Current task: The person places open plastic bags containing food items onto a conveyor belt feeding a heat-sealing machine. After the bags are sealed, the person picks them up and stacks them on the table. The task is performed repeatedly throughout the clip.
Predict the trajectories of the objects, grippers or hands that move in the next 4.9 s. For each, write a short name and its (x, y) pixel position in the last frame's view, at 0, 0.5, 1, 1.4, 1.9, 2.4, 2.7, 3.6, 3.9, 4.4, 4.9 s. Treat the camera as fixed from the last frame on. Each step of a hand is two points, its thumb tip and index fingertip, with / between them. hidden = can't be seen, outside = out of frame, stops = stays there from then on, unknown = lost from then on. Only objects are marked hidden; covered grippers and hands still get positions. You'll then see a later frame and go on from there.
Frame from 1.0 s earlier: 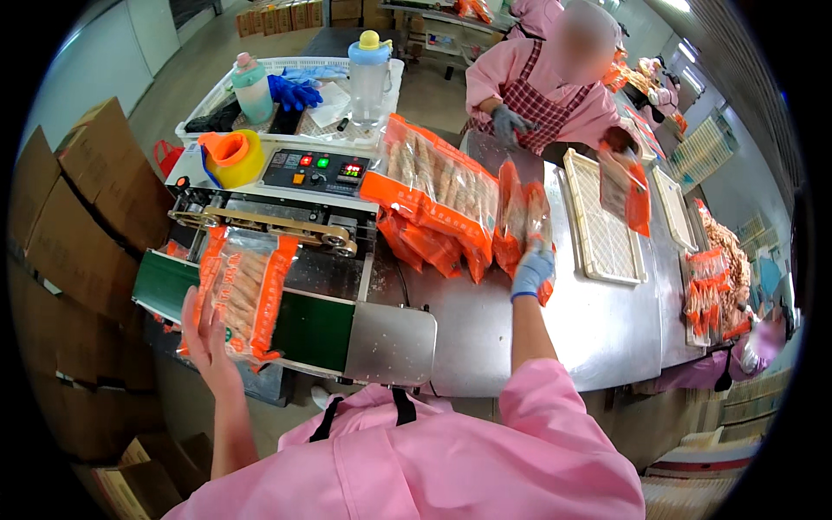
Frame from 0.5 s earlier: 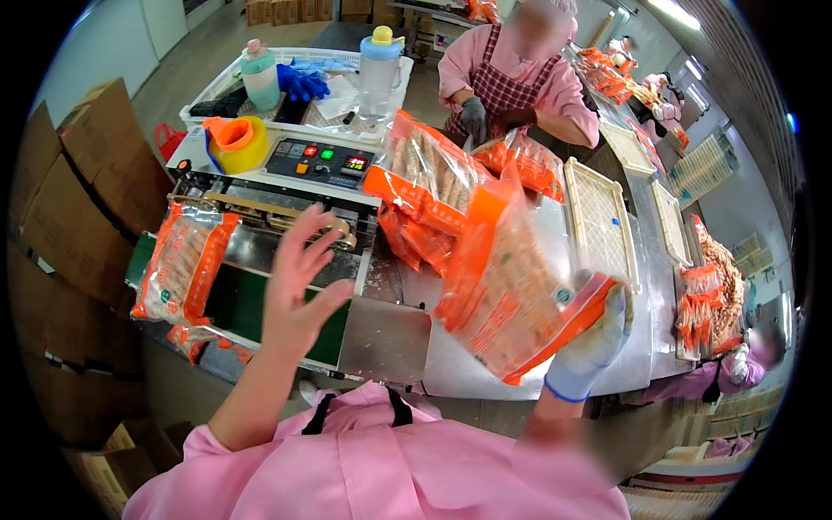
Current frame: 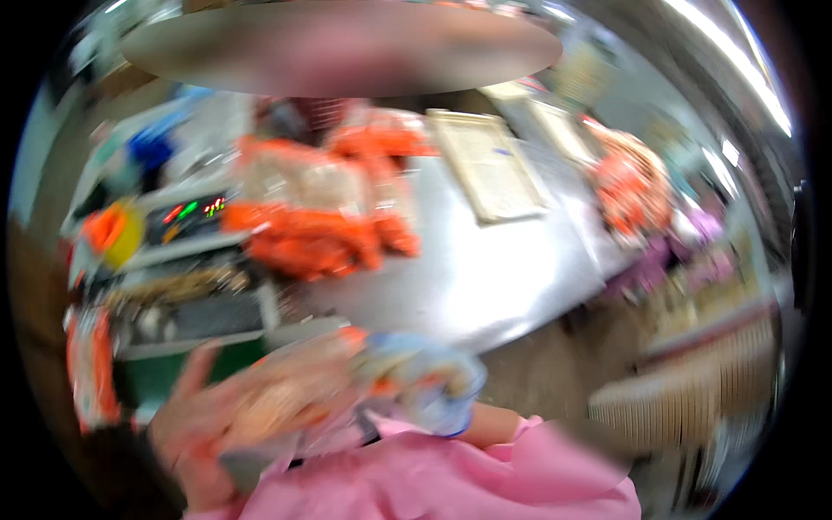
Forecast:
orange and clear bag of food sticks: (289, 394) (271, 383) (242, 379) (245, 389) (229, 398) (237, 401) (255, 397) (249, 375) (237, 378) (251, 376) (246, 376)
left hand: (185, 402)/(229, 374) (152, 396)/(157, 354) (129, 377)/(152, 352) (152, 381)/(163, 373) (164, 391)/(178, 384) (185, 398)/(183, 391) (196, 392)/(196, 387) (154, 354)/(154, 355) (161, 381)/(182, 359) (162, 381)/(186, 368) (162, 374)/(171, 354)
right hand: (398, 388)/(385, 379) (340, 414)/(343, 393) (307, 358)/(300, 339) (304, 357)/(297, 337) (320, 411)/(290, 397) (250, 408)/(241, 370) (244, 407)/(245, 368) (343, 366)/(354, 358) (298, 361)/(306, 330) (319, 337)/(316, 331) (353, 346)/(325, 339)

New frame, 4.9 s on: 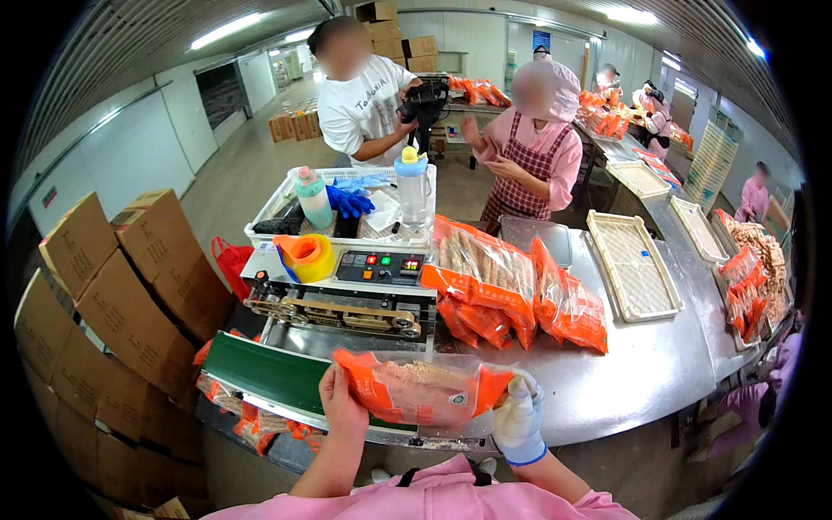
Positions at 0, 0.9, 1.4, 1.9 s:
orange and clear bag of food sticks: (421, 387) (458, 398) (401, 390) (335, 372)
left hand: (336, 367)/(351, 357) (413, 340)/(415, 345) (355, 331)/(358, 335) (367, 364)/(360, 343)
right hand: (519, 378)/(497, 373) (519, 340)/(516, 342) (461, 332)/(459, 335) (424, 355)/(428, 363)

